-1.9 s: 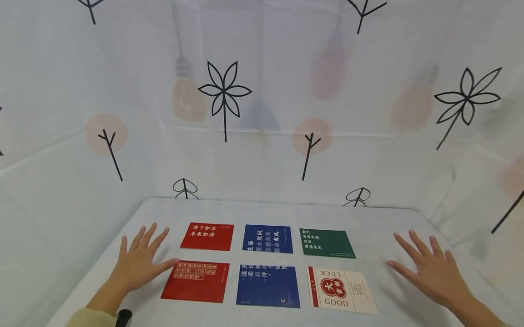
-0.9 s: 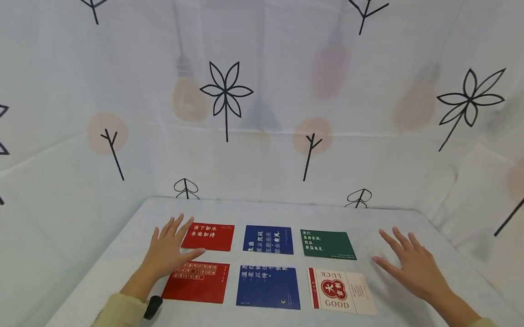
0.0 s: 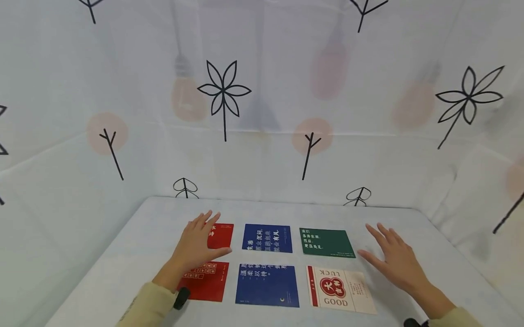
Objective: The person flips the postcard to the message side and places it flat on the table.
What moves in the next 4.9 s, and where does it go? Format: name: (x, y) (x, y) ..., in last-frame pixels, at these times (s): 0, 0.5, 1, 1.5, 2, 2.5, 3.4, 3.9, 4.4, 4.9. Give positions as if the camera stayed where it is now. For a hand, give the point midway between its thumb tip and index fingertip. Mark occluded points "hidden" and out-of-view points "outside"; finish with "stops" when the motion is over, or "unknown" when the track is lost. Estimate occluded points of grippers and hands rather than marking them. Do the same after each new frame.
left hand: (231, 232) (246, 230) (259, 229) (269, 229) (279, 228) (291, 231) (307, 234) (316, 232) (322, 237) (317, 236)
right hand: (372, 239) (365, 239) (362, 239) (358, 238) (354, 238) (353, 236) (351, 235) (348, 234) (348, 234) (351, 238)

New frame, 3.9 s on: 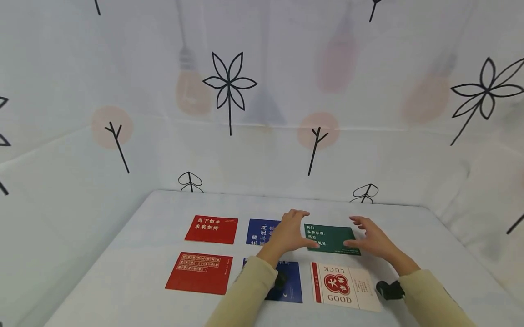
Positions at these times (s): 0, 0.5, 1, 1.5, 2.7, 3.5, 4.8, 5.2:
green postcard with white back: (331, 240) (331, 240) (331, 240) (330, 239) (332, 236) (336, 229) (338, 226) (340, 228)
right hand: (354, 232) (355, 232) (357, 236) (357, 239) (363, 232) (370, 231) (375, 228) (374, 230)

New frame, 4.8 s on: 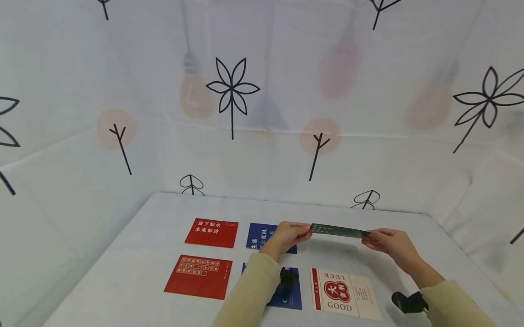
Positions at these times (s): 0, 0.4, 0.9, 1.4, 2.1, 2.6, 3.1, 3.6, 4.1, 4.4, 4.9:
green postcard with white back: (339, 232) (340, 233) (339, 235) (338, 235) (336, 239) (335, 241) (333, 245) stops
left hand: (319, 229) (319, 229) (319, 229) (318, 230) (318, 237) (317, 241) stops
right hand: (376, 234) (375, 236) (374, 237) (374, 237) (373, 240) (371, 244) (368, 248) stops

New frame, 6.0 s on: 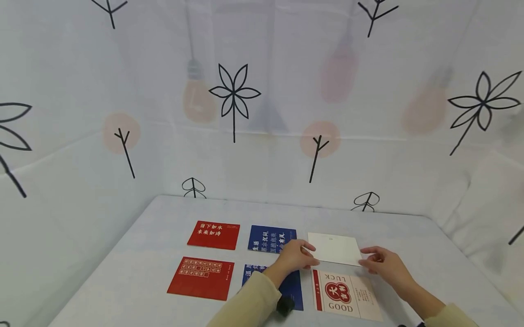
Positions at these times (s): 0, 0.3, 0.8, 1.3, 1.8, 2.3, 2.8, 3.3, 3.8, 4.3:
cream and red GOOD LUCK postcard: (346, 294) (346, 294) (346, 294) (346, 294) (346, 294) (346, 294) (346, 294) (347, 292) (346, 279) (348, 275)
left hand: (325, 258) (325, 263) (325, 272) (325, 281) (322, 284) (322, 284) (323, 282) (324, 280) (323, 274) (325, 272)
right hand: (371, 258) (371, 263) (371, 272) (372, 284) (376, 290) (376, 290) (377, 289) (378, 288) (381, 286) (387, 279)

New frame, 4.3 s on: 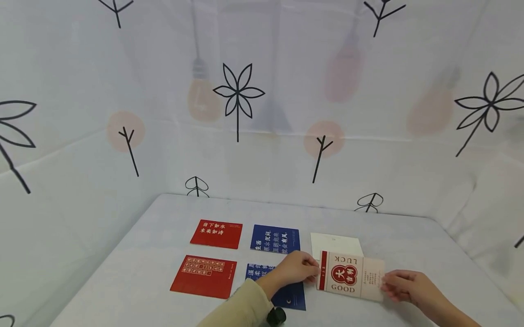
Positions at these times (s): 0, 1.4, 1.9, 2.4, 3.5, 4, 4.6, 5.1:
cream and red GOOD LUCK postcard: (351, 276) (354, 280) (356, 286) (354, 290) (350, 294) stops
left hand: (327, 273) (331, 274) (331, 279) (329, 283) (325, 283) stops

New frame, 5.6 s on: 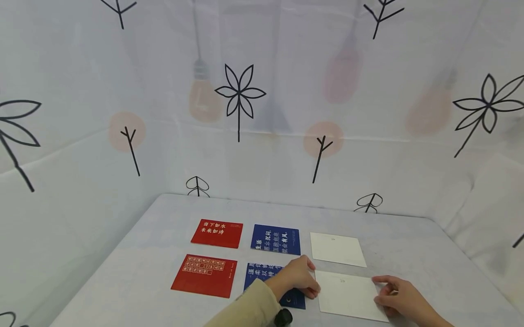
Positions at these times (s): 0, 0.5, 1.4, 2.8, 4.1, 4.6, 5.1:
left hand: (325, 283) (324, 277) (312, 267) (281, 251) (267, 237) (264, 234) (263, 233)
right hand: (382, 292) (378, 287) (355, 276) (327, 258) (313, 242) (309, 238) (306, 234)

